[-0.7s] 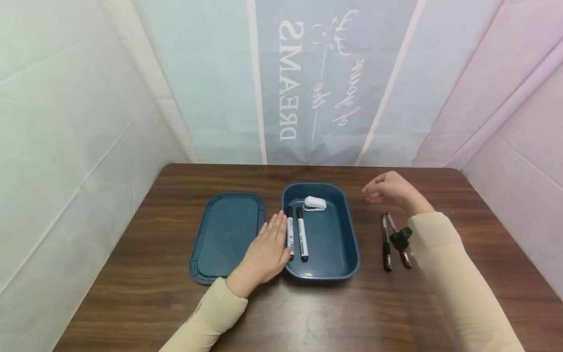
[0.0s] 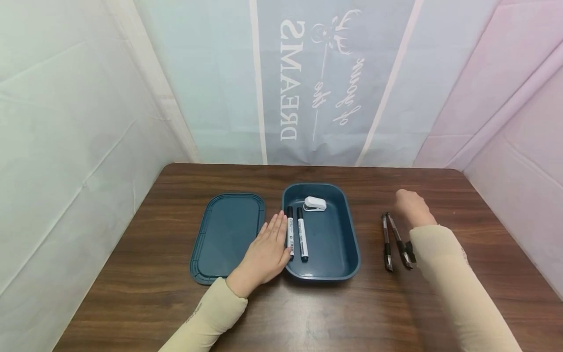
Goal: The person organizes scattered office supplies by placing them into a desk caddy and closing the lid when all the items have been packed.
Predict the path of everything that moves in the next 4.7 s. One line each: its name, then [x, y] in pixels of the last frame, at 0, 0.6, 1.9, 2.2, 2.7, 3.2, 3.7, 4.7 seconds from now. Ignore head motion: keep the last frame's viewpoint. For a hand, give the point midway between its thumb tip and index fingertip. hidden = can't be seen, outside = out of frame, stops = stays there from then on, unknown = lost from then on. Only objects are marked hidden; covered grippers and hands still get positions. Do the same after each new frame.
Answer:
clear pen with black cap: [398, 240] [401, 242] [404, 238] [404, 236] [402, 236] [406, 234] [409, 231] [405, 225]
right hand: [403, 210] [403, 224] [406, 220] [407, 222] [404, 219] [413, 216] [418, 214] [410, 202]

